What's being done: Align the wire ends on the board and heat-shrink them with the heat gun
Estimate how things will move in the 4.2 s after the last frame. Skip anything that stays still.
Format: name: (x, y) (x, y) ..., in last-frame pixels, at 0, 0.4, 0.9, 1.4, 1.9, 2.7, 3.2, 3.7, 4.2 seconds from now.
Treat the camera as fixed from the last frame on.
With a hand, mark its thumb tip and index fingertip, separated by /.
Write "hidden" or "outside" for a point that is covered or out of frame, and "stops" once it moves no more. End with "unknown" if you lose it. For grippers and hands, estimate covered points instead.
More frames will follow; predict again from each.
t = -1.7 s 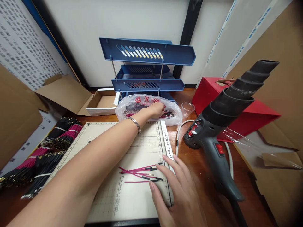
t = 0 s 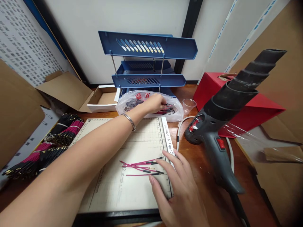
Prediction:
few pink wires with black ends: hidden (147, 135) (148, 151) (145, 149) (144, 147) (139, 149) (142, 148) (143, 149) (146, 149)
left hand: (165, 108)/(163, 109) (145, 136)/(142, 139) (143, 154)/(144, 153) (141, 149)/(141, 150) (140, 146)/(142, 147) (134, 148)/(134, 149) (134, 149)/(136, 149) (136, 150)/(137, 152) (142, 151)/(142, 153)
right hand: (154, 177)/(157, 163) (157, 174)/(165, 155) (158, 173)/(161, 157) (157, 151)/(152, 151) (162, 137)/(159, 138) (147, 149)/(145, 153) (165, 146)/(162, 147) (159, 149)/(160, 155) (156, 149)/(155, 155)

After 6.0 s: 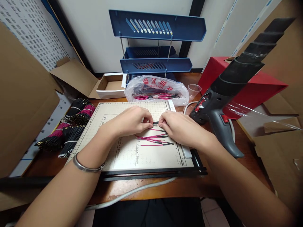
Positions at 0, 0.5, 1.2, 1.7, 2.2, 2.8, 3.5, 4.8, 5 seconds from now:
bunch of pink wires with black ends: (154, 140) (154, 140) (154, 140) (154, 140) (154, 140) (154, 140) (154, 140) (160, 141) (161, 141)
few pink wires with black ends: (155, 124) (155, 123) (155, 122) (156, 122) (156, 120) (153, 115) (159, 127) (150, 123) (150, 123)
left hand: (150, 125)/(151, 128) (149, 123)/(151, 126) (152, 122)/(152, 124) (153, 122)/(154, 125) (155, 118)/(154, 121) (155, 112)/(155, 117) (161, 127)/(161, 127) (158, 139)/(157, 143) (159, 139)/(161, 138)
right hand: (162, 122)/(161, 126) (164, 122)/(161, 124) (163, 121)/(160, 124) (163, 121)/(159, 125) (163, 119)/(158, 120) (163, 119)/(160, 101) (169, 135)/(168, 135) (169, 138)/(168, 140) (181, 137)/(179, 131)

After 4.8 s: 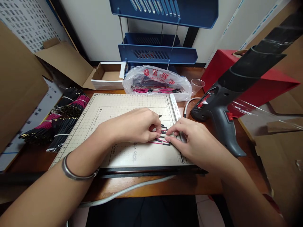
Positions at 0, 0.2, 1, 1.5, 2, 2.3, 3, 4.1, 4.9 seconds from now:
bunch of pink wires with black ends: (160, 137) (162, 138) (163, 136) (163, 136) (160, 137) (160, 136) (167, 140) (170, 141) (177, 140)
left hand: (157, 135)/(157, 139) (159, 135)/(161, 134) (185, 168)/(174, 137) (185, 167)/(172, 136) (149, 150)/(148, 132) (142, 139)/(141, 138) (163, 149)/(159, 129) (170, 151)/(166, 131) (176, 146)/(175, 133)
right hand: (169, 135)/(168, 137) (183, 134)/(181, 128) (184, 142)/(180, 131) (177, 144)/(171, 137) (179, 145)/(172, 142) (179, 144)/(172, 143) (188, 142)/(182, 131) (186, 148)/(182, 130) (182, 146)/(180, 132)

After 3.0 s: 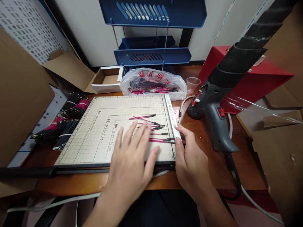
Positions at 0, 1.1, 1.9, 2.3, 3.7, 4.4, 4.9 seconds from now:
bunch of pink wires with black ends: (157, 137) (160, 138) (167, 137) (168, 135) (168, 136) (167, 136) (163, 136)
left hand: (155, 146)/(151, 127) (161, 147)/(159, 129) (166, 143)/(168, 131) (167, 142)/(167, 127) (172, 150)/(167, 129) (169, 160)/(169, 137) (168, 156)/(162, 134)
right hand: (179, 139)/(175, 128) (178, 145)/(175, 128) (174, 143)/(173, 129) (174, 141)/(170, 134) unknown

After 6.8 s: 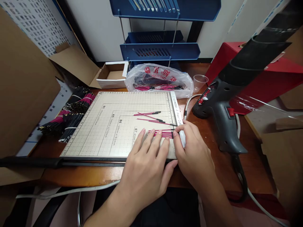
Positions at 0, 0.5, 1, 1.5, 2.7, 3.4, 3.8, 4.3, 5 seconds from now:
bunch of pink wires with black ends: (164, 134) (167, 133) (169, 132) (173, 134) (163, 134) (164, 133) (164, 134) (167, 133) (165, 133)
few pink wires with black ends: (147, 114) (147, 114) (147, 114) (147, 114) (150, 114) (152, 117) (165, 125) (168, 126) (165, 127)
left hand: (173, 160)/(168, 140) (174, 140)/(166, 123) (177, 140)/(168, 122) (186, 145)/(174, 125) (174, 134)/(159, 115) (177, 129)/(163, 113) (173, 141)/(164, 119) (180, 143)/(170, 121) (161, 139)/(159, 119)
right hand: (176, 133)/(175, 133) (181, 132)/(180, 123) (180, 134)/(173, 128) (177, 133)/(173, 129) (176, 134)/(171, 127) (176, 135)/(177, 127) (176, 134)/(173, 125) stops

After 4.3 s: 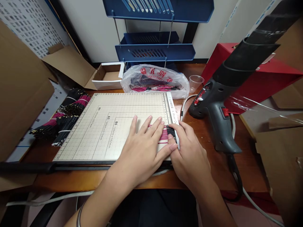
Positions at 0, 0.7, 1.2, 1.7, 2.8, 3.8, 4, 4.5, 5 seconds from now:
bunch of pink wires with black ends: (164, 134) (161, 134) (166, 134) (166, 134) (168, 134) stops
left hand: (176, 144)/(166, 123) (157, 141)/(156, 120) (166, 144)/(163, 124) (165, 145)/(163, 124) (171, 143)/(165, 122) stops
right hand: (172, 137)/(168, 126) (175, 136)/(169, 126) (176, 133)/(176, 122) (175, 129)/(175, 122) (172, 126)/(172, 115) (174, 133)/(170, 118) (172, 134)/(169, 118) (174, 135)/(171, 118) (173, 132)/(170, 120)

